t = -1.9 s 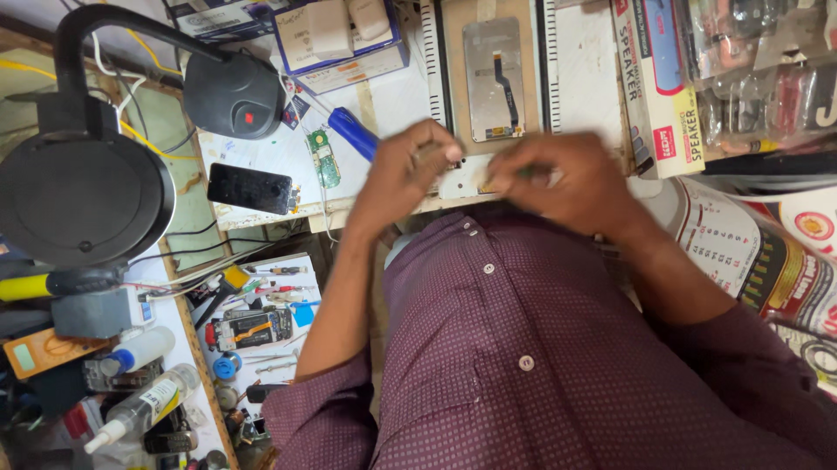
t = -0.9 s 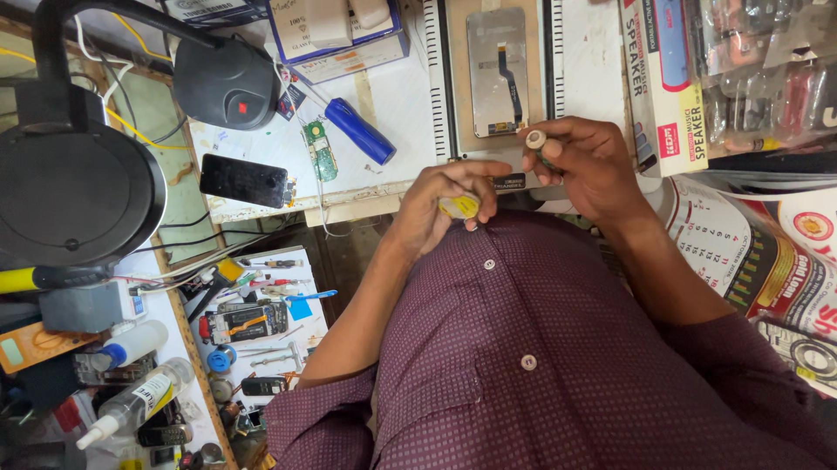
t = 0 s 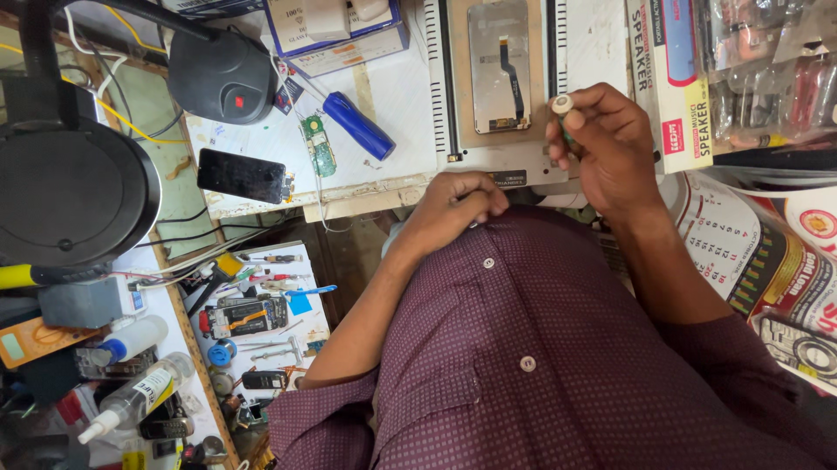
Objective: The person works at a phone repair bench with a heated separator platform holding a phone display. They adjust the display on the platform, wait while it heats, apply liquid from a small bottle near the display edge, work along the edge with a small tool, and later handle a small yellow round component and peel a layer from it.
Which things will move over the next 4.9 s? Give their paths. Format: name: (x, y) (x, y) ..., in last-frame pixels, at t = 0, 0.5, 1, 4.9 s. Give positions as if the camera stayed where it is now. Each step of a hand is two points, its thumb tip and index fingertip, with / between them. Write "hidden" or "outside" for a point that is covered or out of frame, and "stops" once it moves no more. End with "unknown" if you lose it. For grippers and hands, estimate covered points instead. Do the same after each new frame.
green screwdriver with white cap: (569, 128) (583, 114) (598, 83) hidden
left hand: (485, 197)/(505, 202) (473, 182)/(498, 177) (464, 163)/(483, 161) (467, 40)/(458, 52)
right hand: (572, 114)/(563, 108) (581, 100)/(578, 97) (607, 69)/(597, 64) unknown

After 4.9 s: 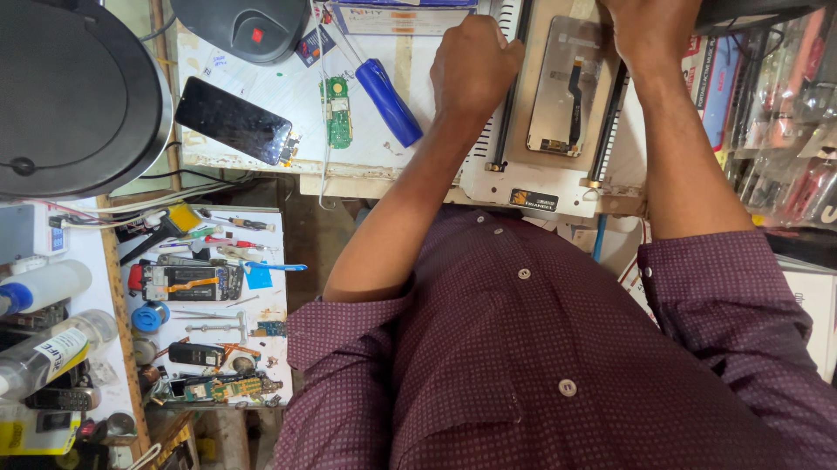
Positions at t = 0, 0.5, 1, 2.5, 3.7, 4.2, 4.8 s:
small yellow wire spool: hidden hidden hidden hidden (448, 83) (415, 99) (395, 110)
green screwdriver with white cap: hidden hidden hidden (635, 50) (609, 81) (601, 85) (586, 99)
left hand: (514, 45)/(501, 54) (506, 55)/(493, 60) (532, 49)/(515, 43) (505, 38)/(510, 33) (471, 88)/(467, 87) (434, 97)/(449, 94) (427, 114)/(422, 116)

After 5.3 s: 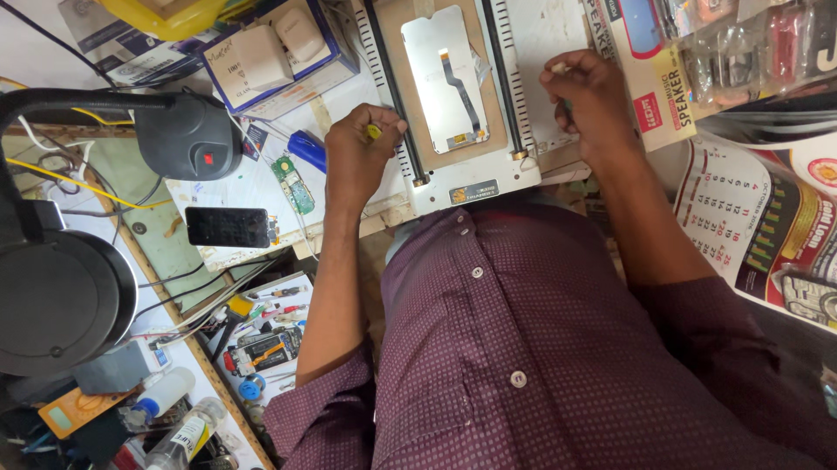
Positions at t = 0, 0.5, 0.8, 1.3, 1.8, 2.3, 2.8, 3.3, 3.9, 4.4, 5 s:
small yellow wire spool: (373, 132) (342, 162) (375, 160) (354, 176) (344, 114) (368, 190) (404, 205) (406, 206) (295, 152) (299, 162) (297, 187)
green screwdriver with white cap: (564, 89) (523, 69) (564, 73) (538, 85) (542, 19) (595, 88) (620, 143) (620, 77) (484, 15) (511, 56) (519, 193)
phone display with flex cable: (445, 80) (445, 80) (445, 80) (445, 80) (445, 80) (452, 90) (459, 114) (470, 133) stops
left hand: (401, 123)/(396, 126) (372, 152)/(369, 150) (400, 150)/(395, 147) (384, 163)/(377, 159) (370, 100)/(364, 98) (407, 181)/(393, 158) (441, 205)/(429, 155) (440, 203)/(437, 174) (317, 118)/(302, 105) (325, 131)/(311, 121) (326, 157)/(312, 148)
right hand: (545, 76)/(548, 68) (502, 77)/(508, 65) (539, 83)/(545, 70) (518, 94)/(523, 81) (520, 28)/(528, 17) (567, 99)/(576, 77) (602, 159)/(601, 139) (583, 84)/(590, 77) (457, 45)/(451, 9) (484, 74)/(497, 61) (506, 176)/(492, 168)

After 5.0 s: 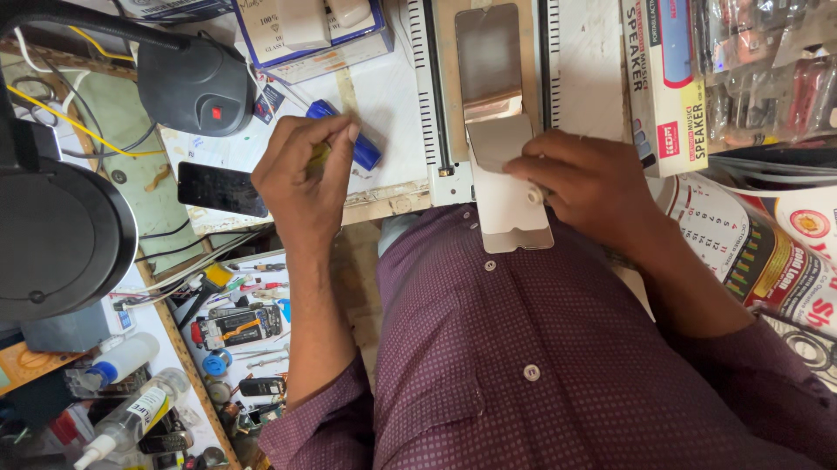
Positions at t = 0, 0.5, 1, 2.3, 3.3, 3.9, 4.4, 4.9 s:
small yellow wire spool: (318, 157) (314, 175) (325, 184) (394, 111) (434, 207) (434, 142) (387, 85) (413, 140)
green screwdriver with white cap: (538, 197) (548, 247) (561, 245) (576, 60) (623, 160) (642, 77) (670, 15) (520, 52)
phone display with flex cable: (500, 133) (496, 132) (496, 131) (500, 128) (501, 126) (504, 83) (491, 63) (491, 63)
left hand: (353, 131)/(340, 119) (351, 151)/(339, 138) (363, 172)/(356, 157) (431, 99)/(429, 76) (473, 227)/(459, 219) (477, 140)/(473, 143) (441, 80)/(436, 83) (449, 133)/(442, 133)
right hand: (526, 179)/(516, 169) (538, 230)/(520, 217) (535, 244)/(523, 227) (540, 59)/(534, 31) (599, 153)/(589, 173) (614, 42)/(608, 68) (608, 17)/(607, 34) (521, 50)/(504, 35)

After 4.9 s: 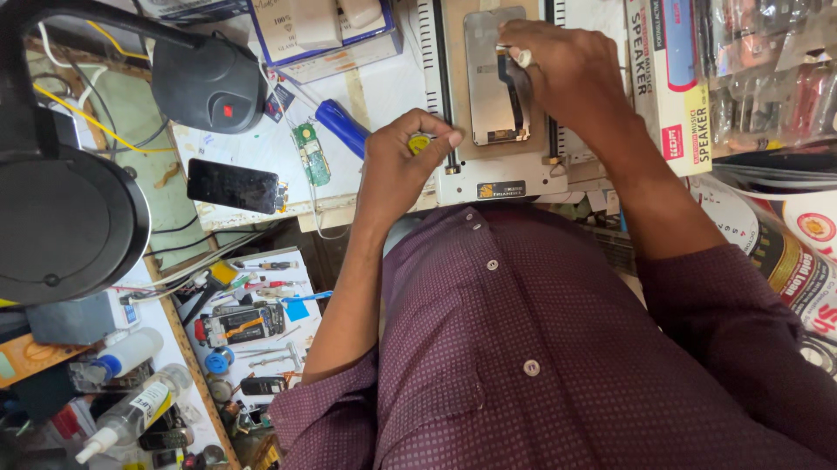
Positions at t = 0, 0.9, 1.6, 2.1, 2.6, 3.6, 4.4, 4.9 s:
small yellow wire spool: (418, 142) (401, 248) (422, 246) (456, 261) (475, 245) (423, 267) (354, 268) (410, 262)
green screwdriver with white cap: (524, 59) (581, 219) (548, 189) (561, 200) (557, 161) (550, 217) (609, 190) hidden
left hand: (454, 136)/(447, 136) (436, 261)/(435, 258) (454, 257)/(450, 258) (479, 277)/(478, 274) (500, 251)/(497, 248) (440, 261)/(440, 259) (371, 255)/(370, 254) (410, 245)/(413, 245)
right hand: (525, 57)/(509, 42) (548, 207)/(555, 179) (531, 179)/(541, 155) (546, 180)/(554, 163) (531, 138)/(557, 120) (550, 205)/(534, 192) (588, 182)/(589, 152) unknown

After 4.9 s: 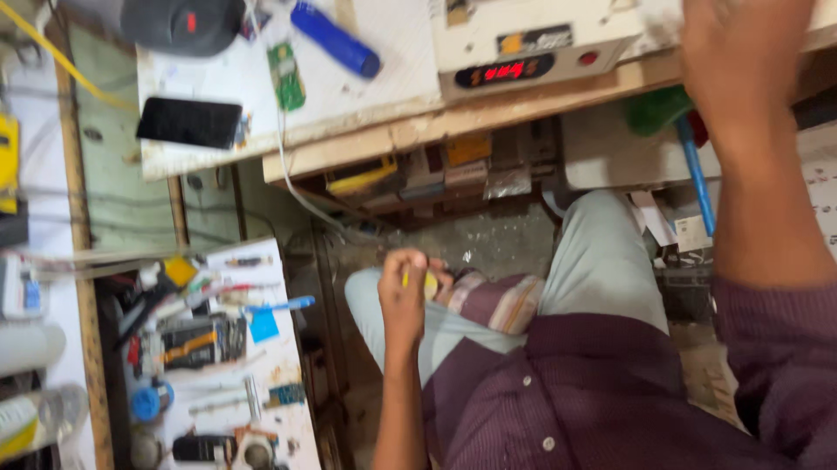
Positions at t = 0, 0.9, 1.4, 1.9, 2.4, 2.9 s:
small yellow wire spool: (421, 281) (466, 257) (471, 266) (492, 221) (496, 220) (500, 222)
left hand: (421, 257)/(426, 259) (453, 231)/(456, 229) (449, 220)/(457, 220) (465, 255)/(471, 253) (452, 258)/(453, 262) (495, 263)/(490, 245)

